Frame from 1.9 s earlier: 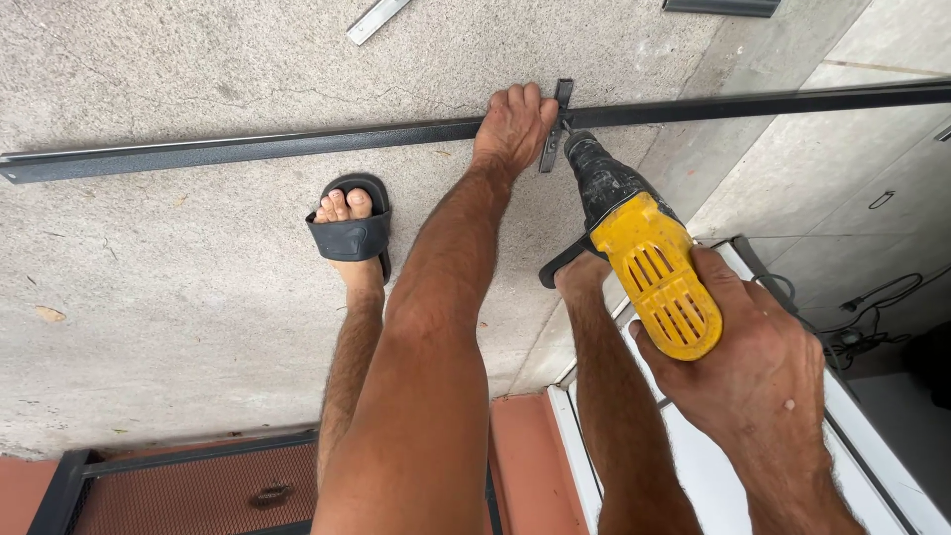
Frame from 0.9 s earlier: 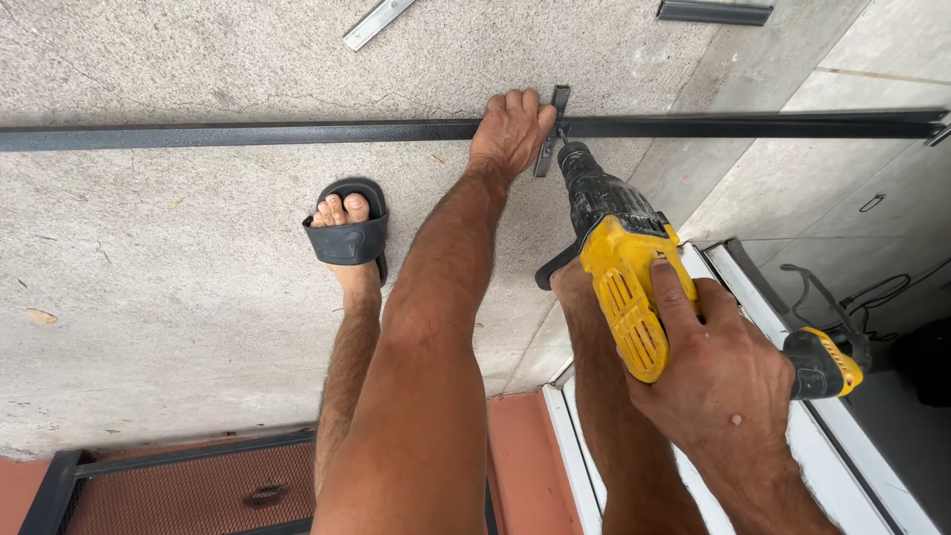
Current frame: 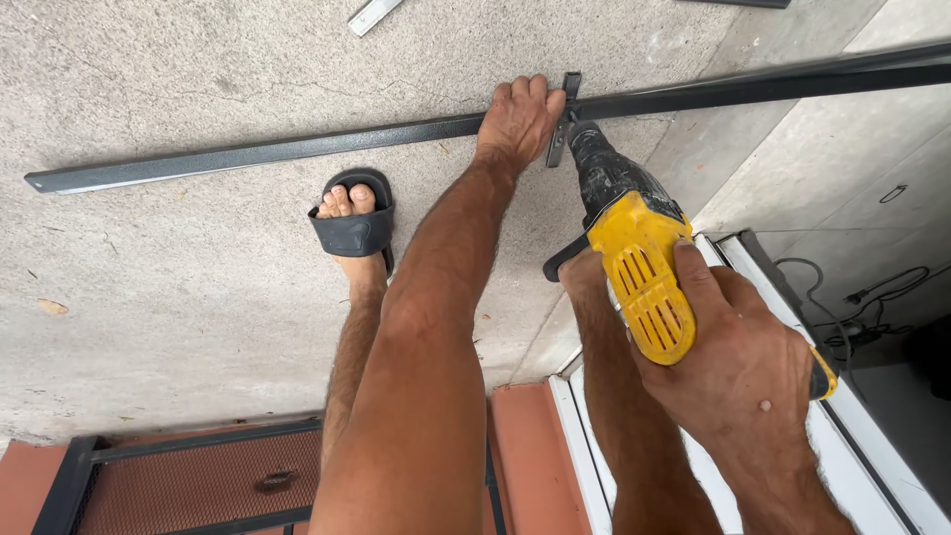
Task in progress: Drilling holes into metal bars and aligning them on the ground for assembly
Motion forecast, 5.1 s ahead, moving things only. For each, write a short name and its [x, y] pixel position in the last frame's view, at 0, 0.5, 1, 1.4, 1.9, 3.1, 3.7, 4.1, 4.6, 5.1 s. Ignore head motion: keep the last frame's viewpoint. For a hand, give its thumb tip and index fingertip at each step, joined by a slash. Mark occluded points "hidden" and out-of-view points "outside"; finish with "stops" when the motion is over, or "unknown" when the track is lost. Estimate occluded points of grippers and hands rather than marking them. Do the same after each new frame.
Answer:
yellow and black power drill: [633, 235] [629, 230] [648, 246] [675, 269] [778, 270] [738, 178] stops
long black flat metal bar: [483, 123] [485, 116] [509, 130] [497, 115] [543, 110] [541, 52] [539, 49] [539, 49] [539, 49] [554, 50]
long gray metal angle bar: [669, 89] [679, 85] [661, 94] [422, 134] [462, 129] [648, 123] [619, 123] [626, 115] [683, 105] [734, 126]
left hand: [528, 108]/[538, 109] [534, 107]/[539, 105] [538, 115]/[538, 112] [536, 113]/[542, 108] [531, 116]/[532, 111] [517, 76]/[531, 52] [466, 125]/[476, 108] [475, 127]/[480, 110] [493, 127]/[492, 117] [463, 65]/[466, 55]
right hand: [633, 329]/[688, 241] [656, 339]/[670, 243] [668, 370]/[703, 264] [706, 390]/[739, 291] [805, 351]/[791, 267] [701, 126]/[695, 104] [639, 118]/[647, 100] [660, 112]/[656, 89] [738, 107]/[762, 80] [666, 92]/[680, 52]

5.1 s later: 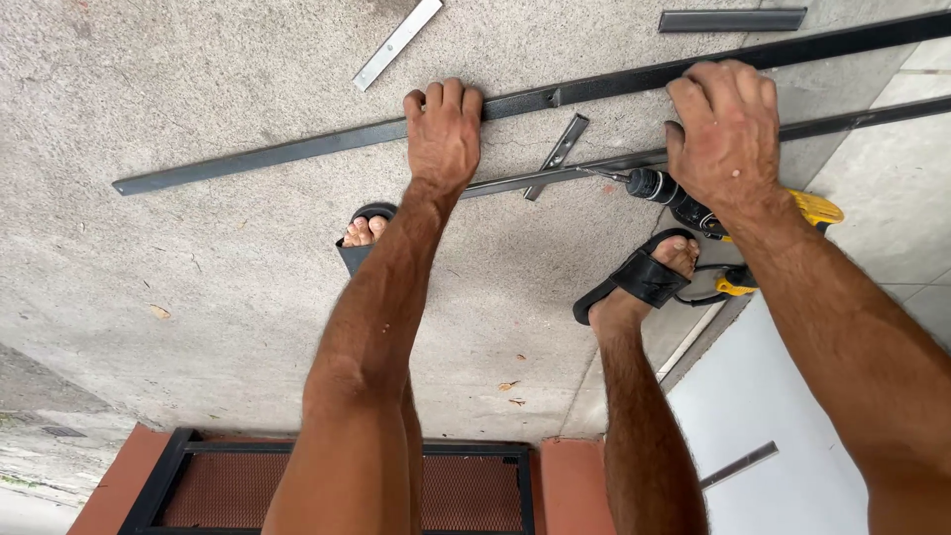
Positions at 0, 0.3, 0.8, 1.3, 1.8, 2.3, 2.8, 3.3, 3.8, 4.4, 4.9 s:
long black flat metal bar: [550, 97] [603, 120] [651, 145] [660, 122] [695, 136] [700, 139] [712, 132] [716, 124] [700, 107] [690, 131] [681, 131]
long gray metal angle bar: [646, 158] [646, 158] [646, 158] [646, 158] [653, 151] [659, 146] [672, 143] [695, 129] [671, 133] [634, 139] [623, 144]
short metal piece with holes: [556, 156] [556, 156] [556, 156] [556, 156] [556, 156] [556, 156] [556, 156] [548, 161] [534, 108] [542, 113] [542, 113]
left hand: [463, 114]/[469, 105] [517, 140]/[532, 117] [472, 189]/[486, 168] [622, 142]/[631, 117] [507, 195]/[495, 141] [519, 176]/[525, 151] [568, 171]/[557, 131] [525, 163]/[533, 152] [497, 83]/[510, 78] [529, 168]/[526, 126] [522, 159]/[529, 134]
right hand: [667, 132]/[671, 91] [695, 113]/[680, 99] [774, 143]/[791, 97] [662, 169]/[676, 133] [748, 143]/[763, 102] [775, 139]/[800, 120] [795, 130]/[825, 130] [789, 127]/[806, 112] [768, 115]/[781, 99] [758, 138]/[775, 117] [738, 138]/[777, 117]

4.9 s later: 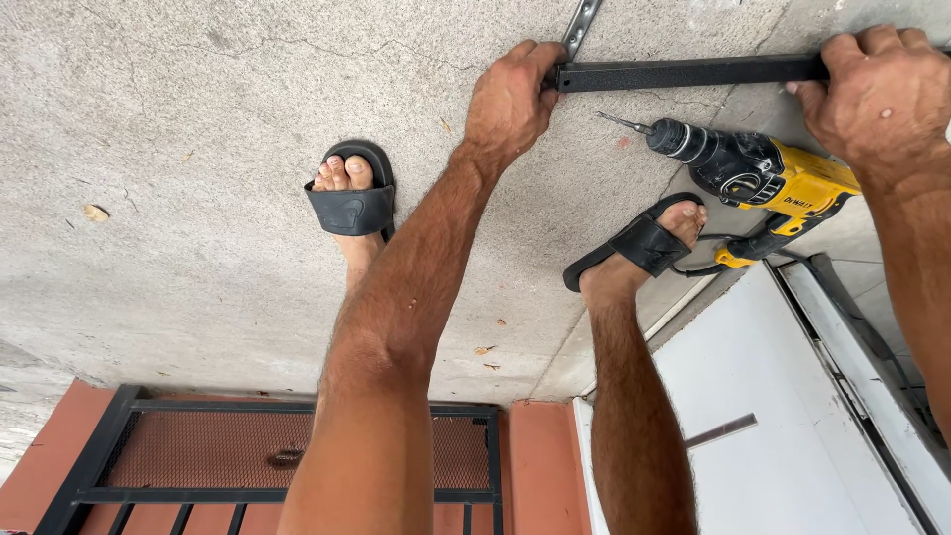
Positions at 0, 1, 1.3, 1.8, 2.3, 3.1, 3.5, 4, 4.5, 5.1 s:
long black flat metal bar: [736, 70] [725, 73] [723, 71] [719, 69] [713, 70] [711, 67] [714, 65] [713, 67] [725, 64] [731, 66]
left hand: [546, 91]/[559, 59] [572, 91]/[566, 54] [571, 93]/[565, 49] [568, 92]/[564, 52] [570, 92]/[563, 53] [568, 90]/[562, 50] [566, 91]/[561, 52] [565, 84]/[566, 56] stops
right hand: [791, 86]/[843, 62] [796, 87]/[840, 70] [794, 77]/[840, 63] [780, 88]/[827, 61] [777, 80]/[829, 67] [779, 79]/[827, 68] [776, 79]/[824, 62] [775, 80]/[826, 68] [779, 79]/[816, 55] [782, 80]/[809, 73]

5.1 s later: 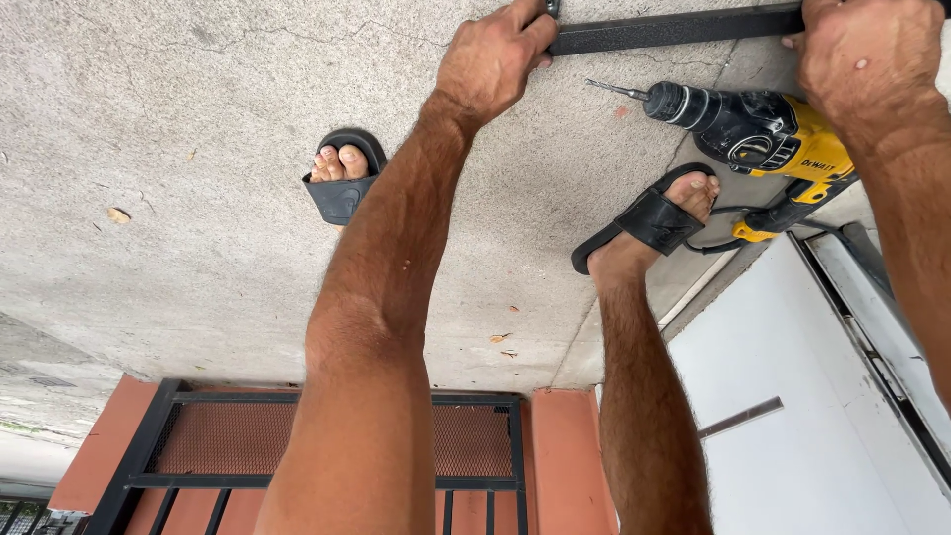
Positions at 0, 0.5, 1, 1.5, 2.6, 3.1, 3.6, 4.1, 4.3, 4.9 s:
yellow and black power drill: [780, 137] [780, 137] [781, 132] [793, 155] [687, 238] [623, 214] [595, 210] [598, 206] [597, 204] [594, 192]
long black flat metal bar: [728, 25] [739, 15] [723, 18] [633, 30] hidden [710, 23] [821, 1] outside [833, 8] [831, 5]
right hand: [791, 36]/[821, 25] [811, 40]/[826, 25] [846, 188]/[895, 169] [867, 207]/[895, 187] [664, 397]/[757, 303] [576, 353]/[676, 271] [532, 340]/[622, 249] [536, 338]/[640, 231] [536, 333]/[646, 223] [530, 328]/[643, 216]

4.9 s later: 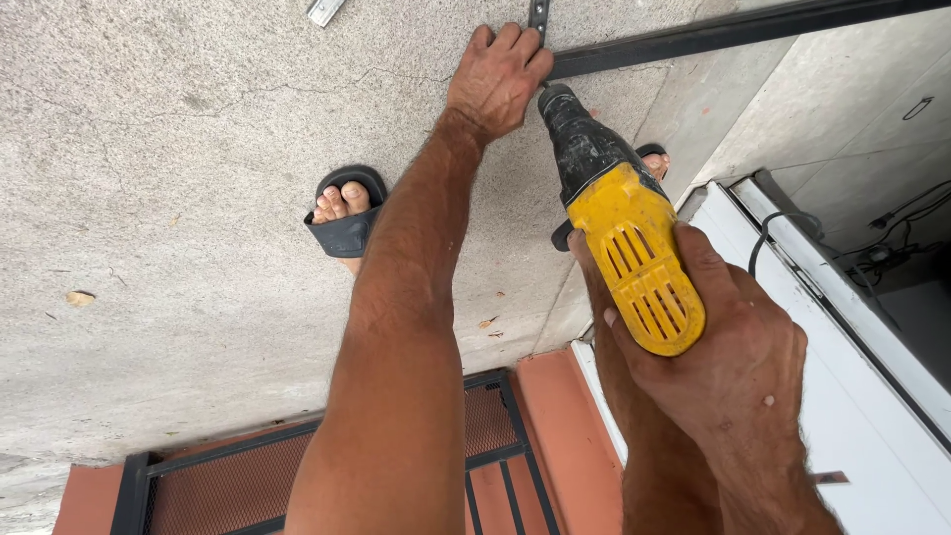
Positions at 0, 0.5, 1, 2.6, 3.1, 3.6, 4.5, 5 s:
yellow and black power drill: [614, 201] [611, 212] [617, 212] [749, 296] [678, 265] [658, 182] [657, 157] [657, 157]
long black flat metal bar: [743, 30] [740, 47] [753, 75] [785, 62] [823, 77] outside stops
long gray metal angle bar: hidden hidden hidden [802, 77] [802, 77] [758, 54] [793, 124] [841, 140]
left hand: [540, 79]/[537, 64] [530, 75]/[535, 68] [525, 74]/[535, 67] [532, 81]/[531, 54] [551, 52]/[565, 29] [624, 39]/[627, 27] [578, 22]/outside [601, 184]/[613, 129]
right hand: [613, 318]/[683, 223] [603, 312]/[665, 224] [611, 315]/[665, 219] [783, 417]/[812, 303] [714, 336]/[712, 265] [691, 194]/[649, 165] [694, 115]/[723, 122] [674, 138]/[714, 157]

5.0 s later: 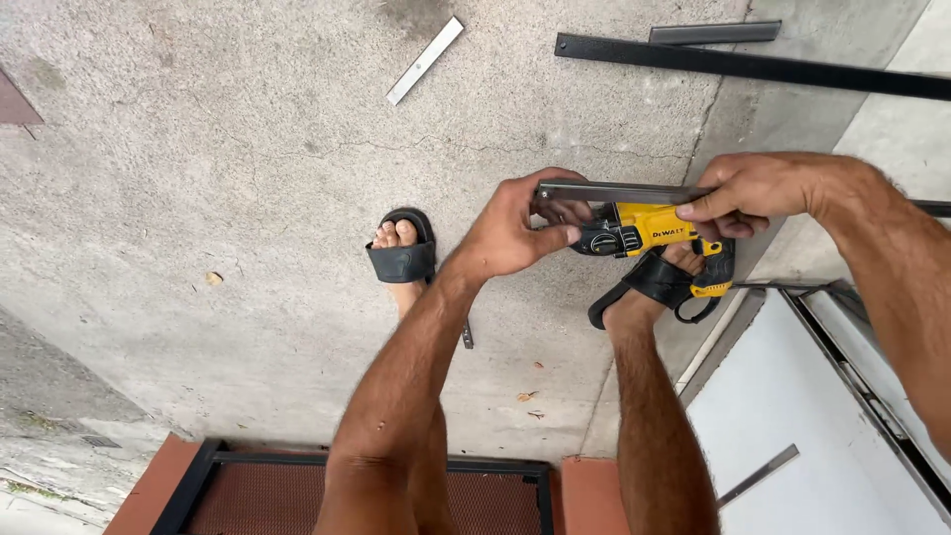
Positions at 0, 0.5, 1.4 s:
long gray metal angle bar: [736, 198] [756, 212] [707, 158]
left hand: [576, 236]/[587, 192] [573, 209]/[591, 195] [572, 138]/[606, 149]
right hand: [676, 218]/[719, 240] [684, 212]/[713, 243] [709, 243]/[772, 216]

